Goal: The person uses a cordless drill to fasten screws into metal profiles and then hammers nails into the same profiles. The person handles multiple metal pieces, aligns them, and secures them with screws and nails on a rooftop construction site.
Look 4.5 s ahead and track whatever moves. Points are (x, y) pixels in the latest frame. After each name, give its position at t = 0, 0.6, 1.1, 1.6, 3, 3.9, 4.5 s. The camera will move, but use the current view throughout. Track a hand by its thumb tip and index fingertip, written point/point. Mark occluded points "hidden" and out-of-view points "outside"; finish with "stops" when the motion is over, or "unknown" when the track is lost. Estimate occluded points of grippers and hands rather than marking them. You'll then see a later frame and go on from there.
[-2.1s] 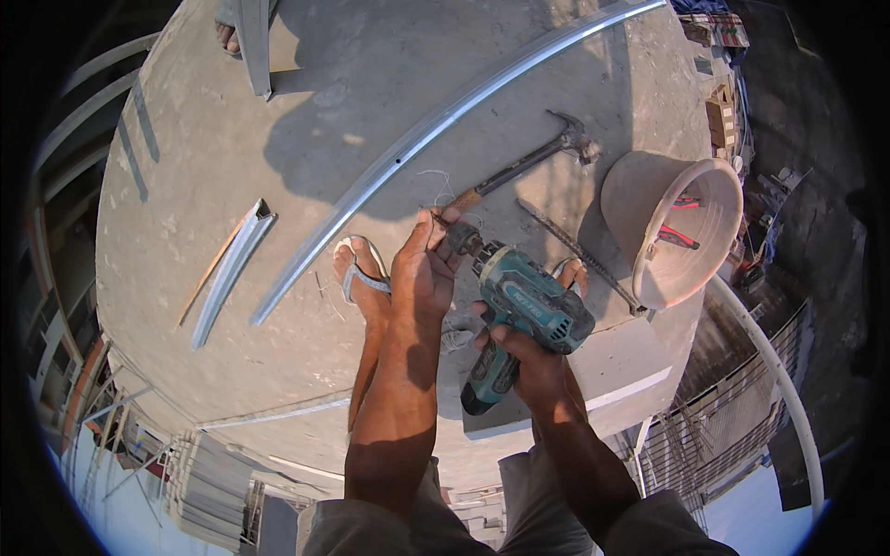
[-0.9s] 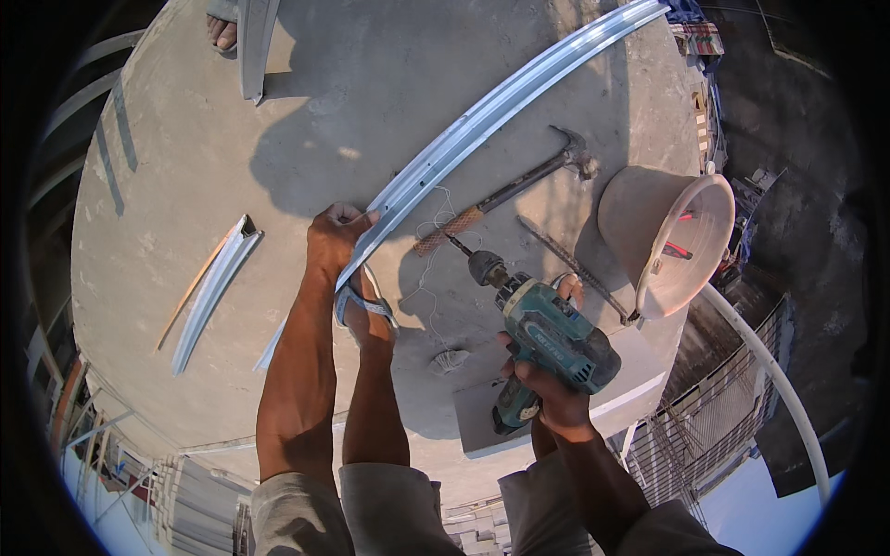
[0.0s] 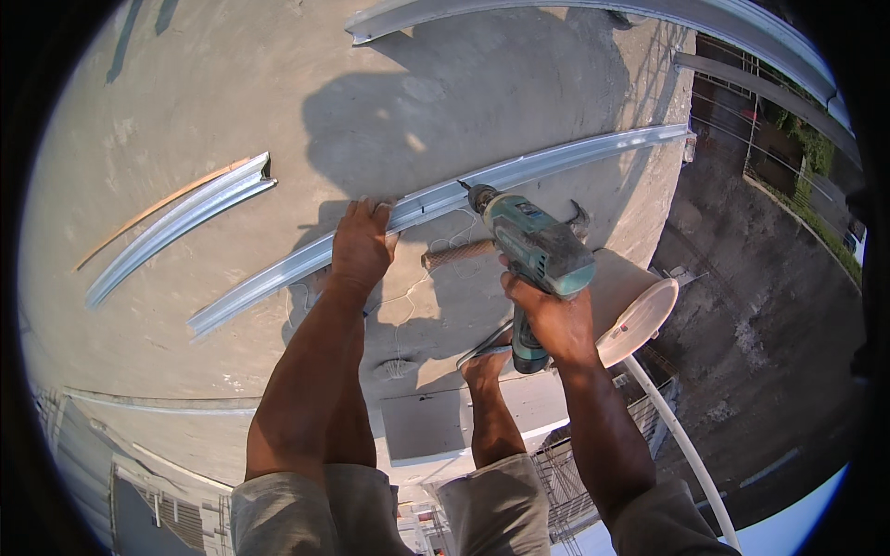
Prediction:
teal cordless drill: (537, 253) (506, 224) (504, 234) (481, 227) (499, 225) (483, 212) (483, 231)
long spliced metal profile: (452, 195) (432, 191) (431, 192) (415, 200) (415, 200) (401, 198) (401, 199)
left hand: (390, 233)/(389, 205) (388, 225)/(389, 212) (388, 225)/(390, 215) (414, 215)/(395, 214) (462, 177)/(476, 182) (409, 197)/(430, 221) (397, 187)/(415, 202)
right hand: (507, 282)/(512, 251) (491, 257)/(502, 244) (493, 267)/(500, 240) (485, 264)/(489, 218) (504, 246)/(493, 184) (508, 238)/(488, 190) (517, 253)/(486, 189)

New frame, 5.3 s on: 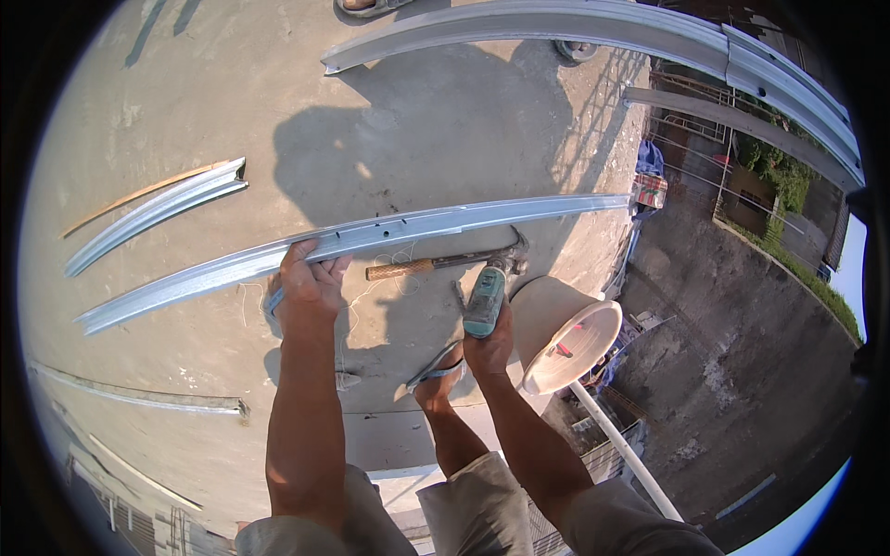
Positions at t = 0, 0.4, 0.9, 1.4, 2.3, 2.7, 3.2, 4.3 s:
teal cordless drill: (484, 300) (397, 205) stops
long spliced metal profile: (375, 232) (408, 200) (769, 548) (791, 519) (726, 392) (720, 376) (695, 399) (740, 323)
pale plastic bucket with tools: (563, 334) (563, 334) (563, 334) (563, 334) (551, 326) (518, 383) (448, 421) (494, 433)
left hand: (307, 237)/(313, 232) (245, 248)/(270, 230) (477, 488)/(466, 487) (669, 522)/(687, 474) (750, 465)/(760, 442) (729, 470)/(741, 441) (695, 454)/(710, 429) (659, 401)/(661, 376)
right hand: (469, 317)/(500, 290) (392, 238)/(426, 216) (729, 548)/(746, 492) unknown

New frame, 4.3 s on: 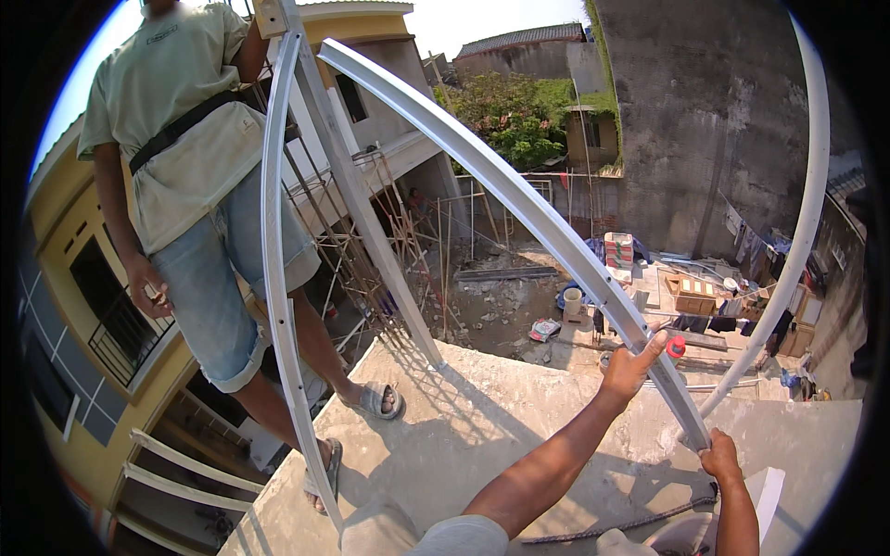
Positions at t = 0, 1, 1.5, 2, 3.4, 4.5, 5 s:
long spliced metal profile: (563, 243) (531, 426) (503, 425) (508, 425) stops
claw hammer: (506, 522) (506, 522) (506, 522) (506, 522) (506, 522) (502, 521) (556, 550)
left hand: (663, 336)/(655, 325) (551, 420)/(553, 426) (522, 428)/(514, 429) (586, 448)/(589, 436) (589, 532)/(586, 522) (516, 489)/(521, 475) (591, 486)/(592, 473)
right hand: (702, 454)/(709, 442) (672, 473)/(674, 461) (616, 449)/(616, 444) (632, 454)/(642, 442) unknown

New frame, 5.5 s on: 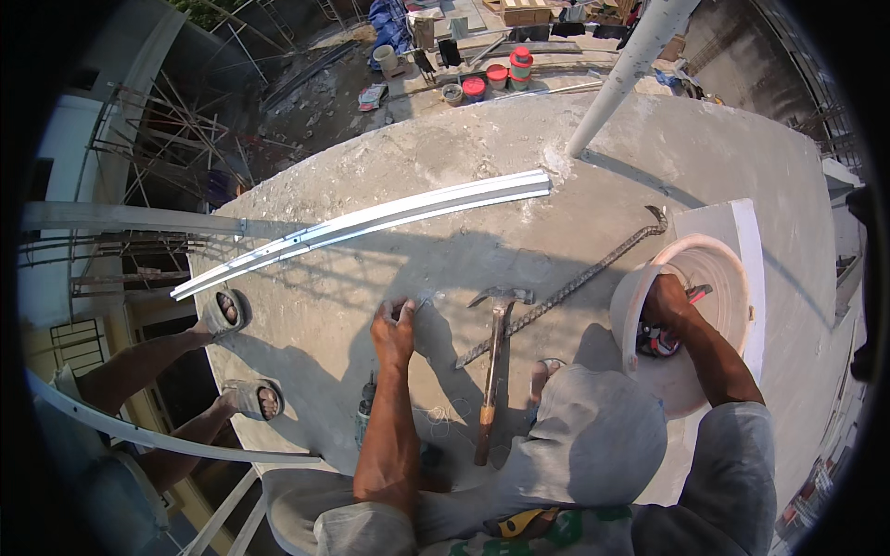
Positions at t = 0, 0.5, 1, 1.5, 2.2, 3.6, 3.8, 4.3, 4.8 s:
claw hammer: (494, 364) (494, 364) (494, 364) (504, 359) (485, 292) (503, 311) (527, 306) (564, 209) (558, 215)
small steel nail: hidden (699, 292) (480, 309) (394, 315) (460, 163) (532, 184) stops
left hand: (408, 302)/(403, 301) (429, 290)/(426, 286) (477, 324)/(474, 308) (399, 314)/(397, 310) (466, 167)/(458, 166) (536, 184)/(533, 179) (538, 184)/(534, 180) (541, 185)/(538, 184) (542, 186)/(534, 187)
right hand: (640, 297)/(639, 291) (686, 288)/(690, 292) (486, 311)/(491, 310) (484, 370)/(506, 383) (468, 298)/(478, 308) (505, 341)/(509, 342) (519, 339)/(523, 342) (561, 231)/(549, 248) (556, 228)/(547, 252)

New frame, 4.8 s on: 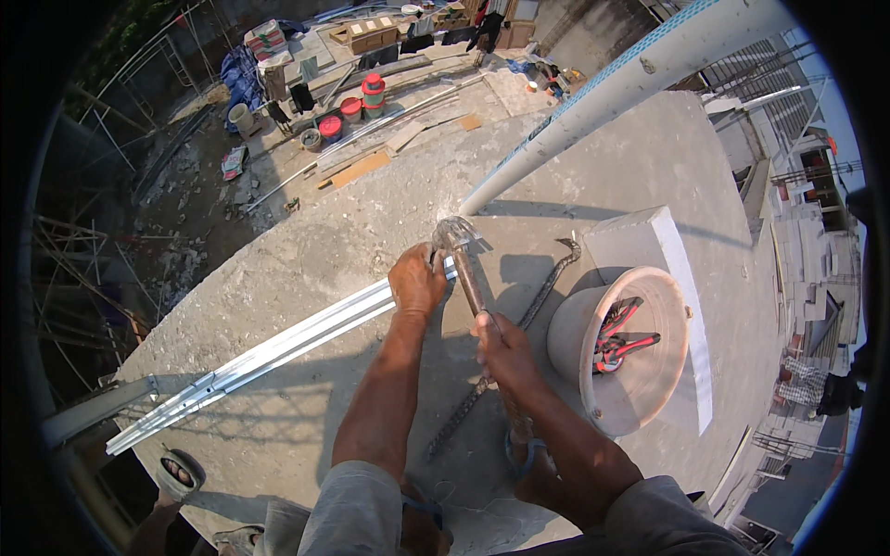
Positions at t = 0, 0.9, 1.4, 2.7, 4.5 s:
claw hammer: (476, 295) (517, 283) (478, 288) (474, 287) (437, 387)
left hand: (442, 254)/(434, 255) (440, 263)/(425, 226) (431, 266)/(413, 219) (416, 257)/(401, 218) (372, 268)/(373, 257)
right hand: (479, 312)/(474, 334) (523, 324)/(497, 328) (490, 322)/(484, 343) (481, 315)/(480, 333) (445, 405)/(451, 408)

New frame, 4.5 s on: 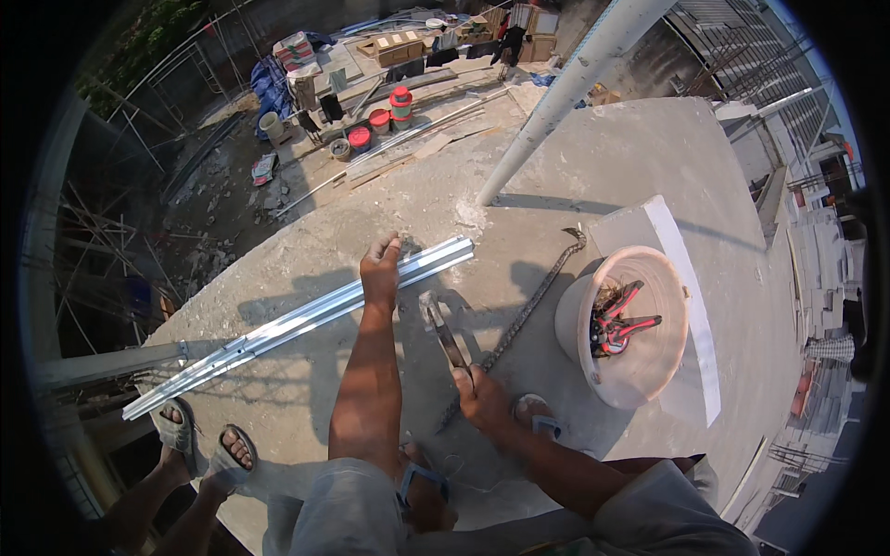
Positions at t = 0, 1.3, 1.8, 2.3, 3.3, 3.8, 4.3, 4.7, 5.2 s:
claw hammer: (451, 350) (463, 381) stops
small steel nails: hidden hidden hidden hidden hidden hidden hidden (617, 297) (485, 288)
left hand: (398, 245)/(399, 237) (405, 292)/(401, 293) (417, 294)/(413, 296) (428, 296)/(424, 296) (461, 306)/(456, 307) (485, 306)/(478, 306) (482, 304)/(477, 302) (546, 304)/(541, 296) (473, 266)/(471, 268)
right hand: (458, 368)/(463, 376) (583, 306)/(580, 302) (596, 312)/(593, 307) (592, 298)/(589, 300) (579, 301)/(574, 297) (573, 306)/(570, 300) (574, 303)/(577, 294) (606, 306)/(613, 292) (480, 298)/(489, 287)

